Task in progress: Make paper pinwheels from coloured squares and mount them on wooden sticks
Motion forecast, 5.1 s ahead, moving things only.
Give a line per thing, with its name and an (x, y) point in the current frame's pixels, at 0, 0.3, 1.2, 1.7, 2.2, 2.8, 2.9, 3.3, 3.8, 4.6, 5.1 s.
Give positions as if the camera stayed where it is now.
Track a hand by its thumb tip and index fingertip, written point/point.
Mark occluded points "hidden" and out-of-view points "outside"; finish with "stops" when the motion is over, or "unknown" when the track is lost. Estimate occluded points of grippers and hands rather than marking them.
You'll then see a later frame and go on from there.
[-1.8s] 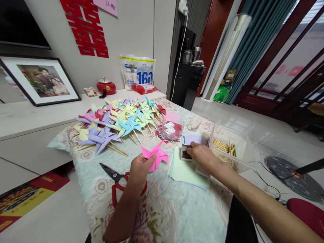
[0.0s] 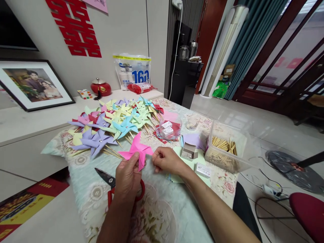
pink paper pinwheel: (137, 151) (137, 150) (150, 156) (151, 156) (152, 157) (152, 157) (152, 157) (153, 156) (155, 157) stops
left hand: (141, 153)/(139, 155) (140, 152)/(138, 155) (153, 156)/(152, 157) (156, 157)/(156, 158) (156, 157)/(156, 159) (157, 157)/(156, 160) (157, 157)/(157, 160) (157, 158)/(157, 160) (158, 158)/(157, 156) (159, 158)/(156, 160) (161, 157)/(159, 154)
right hand: (155, 163)/(154, 162) (150, 165)/(154, 168) (158, 156)/(157, 159) (155, 157)/(156, 160) (157, 156)/(159, 160) (157, 156)/(159, 160) (157, 156)/(159, 160) (155, 157)/(158, 146) (155, 157)/(158, 141) (155, 157)/(157, 145) (157, 156)/(156, 147)

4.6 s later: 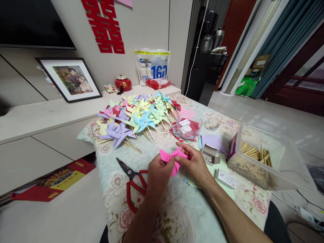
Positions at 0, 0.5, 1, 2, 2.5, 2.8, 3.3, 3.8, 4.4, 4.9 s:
pink paper pinwheel: (173, 157) (174, 157) (175, 158) (172, 156) (172, 157) (172, 156) (169, 154) (180, 161) (172, 155) (178, 157)
wooden stick: hidden hidden hidden hidden hidden hidden (194, 150) (180, 145) (168, 144) (172, 143)
left hand: (177, 158)/(174, 159) (179, 158)/(177, 154) (180, 159)/(178, 157) (176, 157)/(173, 154) (176, 156)/(173, 154) (176, 156)/(173, 155) (172, 155)/(170, 153) (181, 161)/(177, 162) (175, 156)/(172, 156) (174, 157)/(176, 155)

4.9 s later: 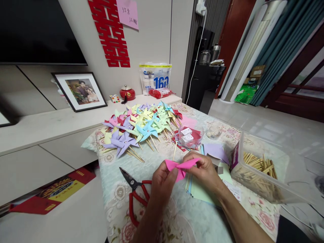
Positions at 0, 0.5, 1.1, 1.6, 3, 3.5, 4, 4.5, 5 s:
pink paper pinwheel: (181, 167) (183, 193) (179, 207) (190, 185) (189, 175) (190, 175) (191, 178) stops
wooden stick: (175, 153) (169, 155) (163, 161) (171, 173) (180, 166) (182, 166) (178, 172) hidden hidden
small metal thumbtack: hidden (180, 197) (177, 208) (184, 189) hidden hidden hidden hidden hidden
left hand: (177, 167)/(179, 165) (161, 161)/(175, 165) (160, 157)/(162, 150) (174, 163)/(174, 155) (182, 170)/(185, 162) (182, 174)/(185, 164) (178, 176)/(186, 165) (177, 179)/(186, 169) (175, 184)/(188, 171)
right hand: (182, 165)/(183, 167) (183, 194)/(184, 190) (180, 206)/(180, 201) (188, 183)/(191, 185) (189, 167)/(185, 169) (190, 167)/(186, 170) (190, 168)/(187, 170) (193, 169)/(185, 167) (195, 170)/(187, 169)

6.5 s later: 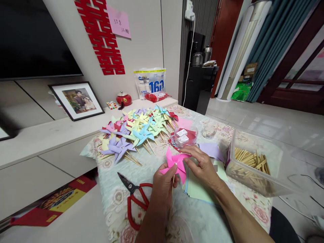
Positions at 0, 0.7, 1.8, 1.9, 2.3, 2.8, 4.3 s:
pink paper pinwheel: (176, 163) (176, 165) (165, 161) (164, 161) (158, 159) (168, 150) (163, 155)
wooden stick: (173, 188) hidden (169, 188) (168, 188) (166, 184) (171, 177) (169, 182)
small metal thumbtack: (176, 163) (176, 165) (165, 161) (165, 161) (159, 158) (168, 149) (163, 155)
left hand: (179, 164)/(175, 166) (181, 166)/(178, 168) (168, 161)/(167, 162) (168, 161)/(167, 162) (162, 159)/(158, 163) (169, 160)/(153, 153) (166, 162)/(163, 164)
right hand: (185, 157)/(180, 151) (184, 159)/(178, 158) (174, 167)/(171, 162) (174, 167)/(170, 163) (169, 179)/(173, 184) (167, 179)/(171, 182) (169, 187)/(171, 189)

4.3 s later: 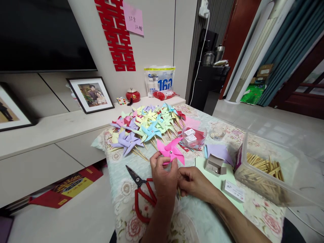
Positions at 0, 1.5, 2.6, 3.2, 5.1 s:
pink paper pinwheel: (171, 152) (173, 145) (188, 114) (178, 104) (173, 114)
wooden stick: (177, 179) (187, 157) (188, 136) (179, 118) (177, 123)
small metal thumbtack: (171, 153) (173, 145) (189, 114) (178, 104) hidden
left hand: (174, 159)/(172, 161) (168, 158)/(158, 147) (179, 161)/(177, 158) (182, 165)/(179, 161) unknown
right hand: (177, 184)/(179, 186) (191, 160)/(190, 164) (188, 137)/(189, 141) (177, 118)/(179, 117) (161, 170)/(158, 175)

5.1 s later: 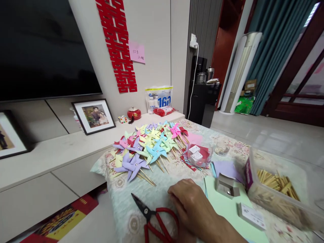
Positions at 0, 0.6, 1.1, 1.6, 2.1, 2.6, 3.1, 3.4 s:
purple paper square with slits: (228, 169) (228, 169) (228, 169) (228, 169) (232, 170) (232, 168) (225, 170) (202, 182)
right hand: (174, 197)/(171, 204) (176, 206)/(173, 205) (207, 173)/(205, 177) (219, 161)/(219, 159) (223, 161)/(218, 160) (227, 159)/(221, 159) (218, 155)/(217, 158) (205, 170)/(205, 170)

